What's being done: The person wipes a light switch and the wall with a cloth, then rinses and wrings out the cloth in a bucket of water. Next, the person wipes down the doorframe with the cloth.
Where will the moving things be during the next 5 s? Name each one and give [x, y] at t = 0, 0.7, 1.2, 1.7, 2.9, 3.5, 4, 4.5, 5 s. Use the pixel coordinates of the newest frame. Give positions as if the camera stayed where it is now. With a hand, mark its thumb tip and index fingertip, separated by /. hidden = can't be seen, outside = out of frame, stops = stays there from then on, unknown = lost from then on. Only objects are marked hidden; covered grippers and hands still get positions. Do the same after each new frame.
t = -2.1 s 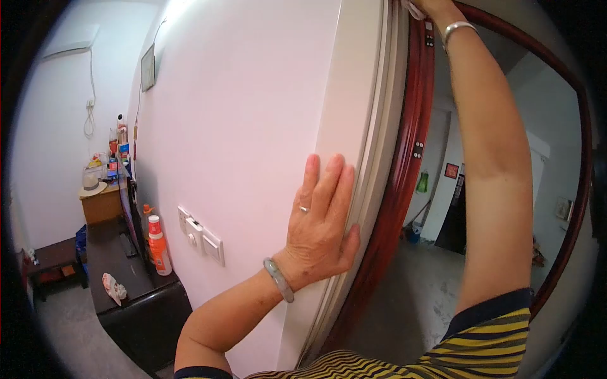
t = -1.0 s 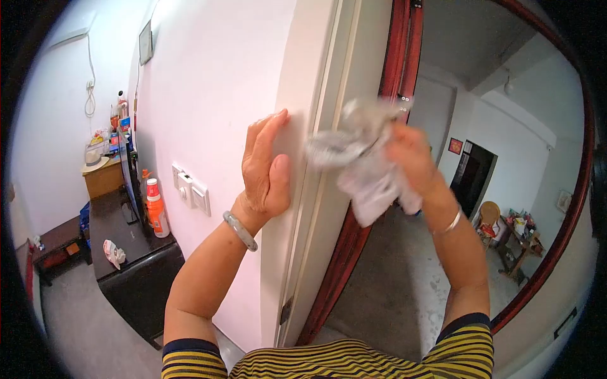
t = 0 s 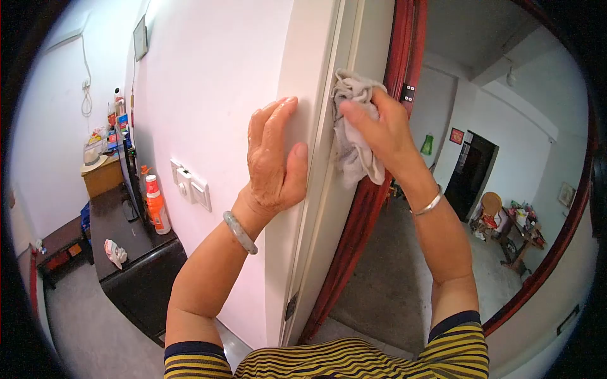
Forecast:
light gray cleaning cloth: [355, 128] [366, 72] outside hidden [308, 298] [273, 343] [252, 374] [230, 330] [283, 227]
left hand: [296, 146]/[293, 101] [301, 157]/[301, 108] [306, 160]/[307, 114] unknown
right hand: [348, 105]/[351, 95] [354, 44]/[359, 37] outside unknown

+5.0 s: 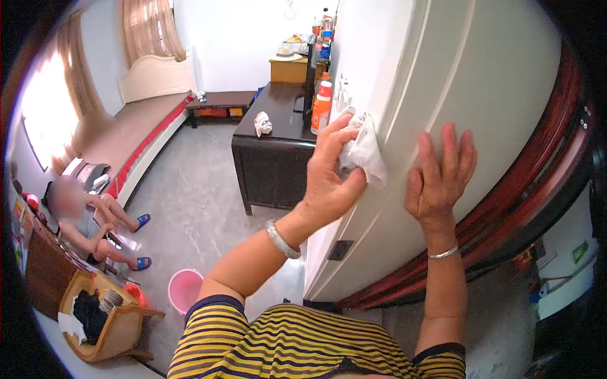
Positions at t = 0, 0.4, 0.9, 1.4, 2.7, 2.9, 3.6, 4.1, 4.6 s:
light gray cleaning cloth: [364, 152] [376, 126] [400, 92] [432, 43] [425, 103] [364, 166] [337, 231] [365, 214] [478, 113]
left hand: [358, 167]/[357, 129] [369, 141]/[366, 98] unknown

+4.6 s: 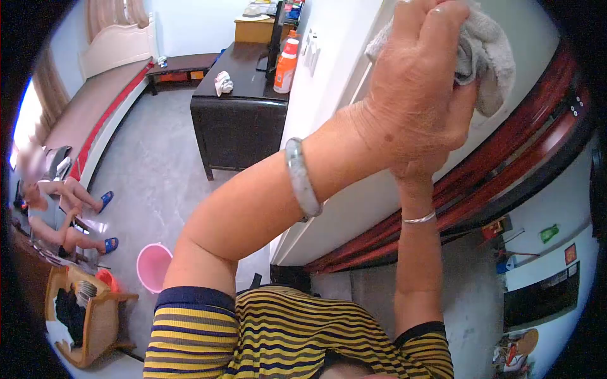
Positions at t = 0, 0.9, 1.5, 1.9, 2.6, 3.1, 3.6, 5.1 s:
light gray cleaning cloth: [479, 59] [324, 213] [358, 174] [327, 217] [315, 226] [300, 242] [286, 222] [281, 231]
left hand: [451, 83]/[456, 19] [323, 226]/[325, 200] [346, 186]/[354, 150] [326, 233]/[325, 207] [313, 237]/[311, 216] [297, 241]/[290, 235] [285, 221]/[280, 215] [284, 233]/[280, 228]
right hand: [395, 117]/[434, 89] [415, 125]/[438, 87] [413, 119]/[432, 85] [409, 116]/[428, 82] [404, 114]/[423, 84] [402, 112]/[427, 84] stops

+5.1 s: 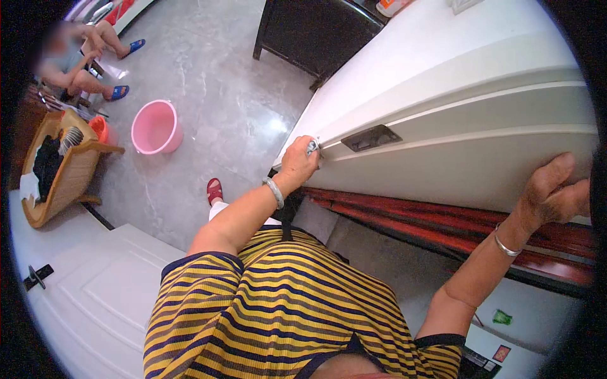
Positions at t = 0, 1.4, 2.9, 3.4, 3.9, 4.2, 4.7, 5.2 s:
light gray cleaning cloth: [313, 147] [315, 148] [330, 146] [333, 144] [323, 146] [320, 146] [319, 148] [338, 159]
left hand: [315, 151]/[313, 142] [316, 151]/[313, 139] [330, 146]/[329, 142] [333, 144]/[331, 140] [322, 146]/[318, 144] [321, 147]/[316, 145] [320, 150]/[316, 148] [341, 164]/[336, 157]

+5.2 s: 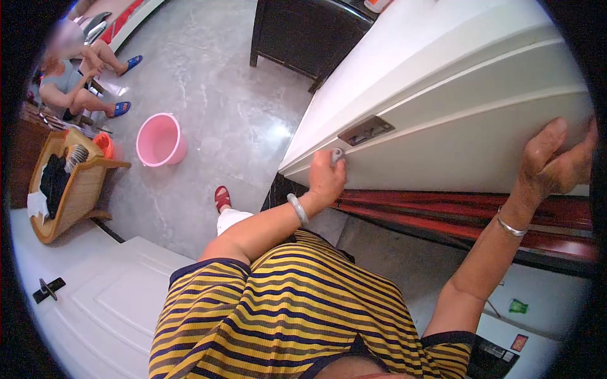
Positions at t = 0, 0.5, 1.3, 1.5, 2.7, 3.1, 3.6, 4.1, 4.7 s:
light gray cleaning cloth: [337, 155] [344, 155] [317, 148] [316, 152] [229, 178] [207, 183] [210, 191] [212, 204] [295, 140]
left hand: [340, 161]/[335, 155] [345, 161]/[345, 152] [316, 150]/[317, 144] [313, 156]/[316, 151] [213, 166]/[222, 157] [190, 179]/[200, 165] [195, 190]/[200, 175] [197, 202]/[201, 190] [180, 233]/[184, 225]

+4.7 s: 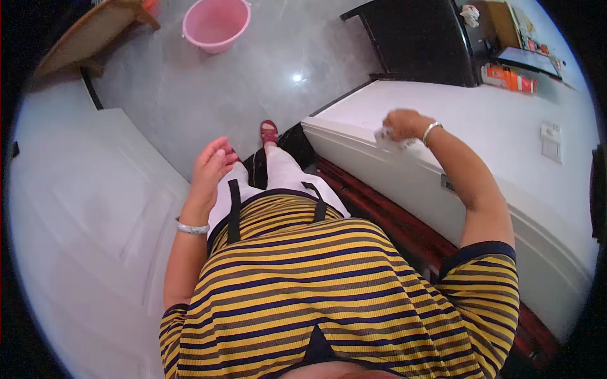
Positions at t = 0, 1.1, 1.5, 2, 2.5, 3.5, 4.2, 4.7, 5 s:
light gray cleaning cloth: [391, 137] [395, 150] [395, 153] [406, 158] [353, 135] [324, 114] [305, 117] [262, 122] [241, 127]
left hand: [221, 150]/[227, 141] [216, 162]/[220, 156] [216, 163]/[220, 157] [212, 163]/[215, 157] [209, 166]/[211, 164] [215, 167]/[212, 162] [237, 140]/[236, 136] [245, 134]/[243, 131] [241, 128]/[242, 127]
right hand: [391, 137]/[391, 132] [406, 150]/[406, 143] [408, 154]/[403, 144] [418, 163]/[408, 149] [359, 144]/[354, 132] [310, 124]/[310, 119] [300, 120]/[301, 117] [265, 120]/[265, 114] [242, 137]/[243, 123]

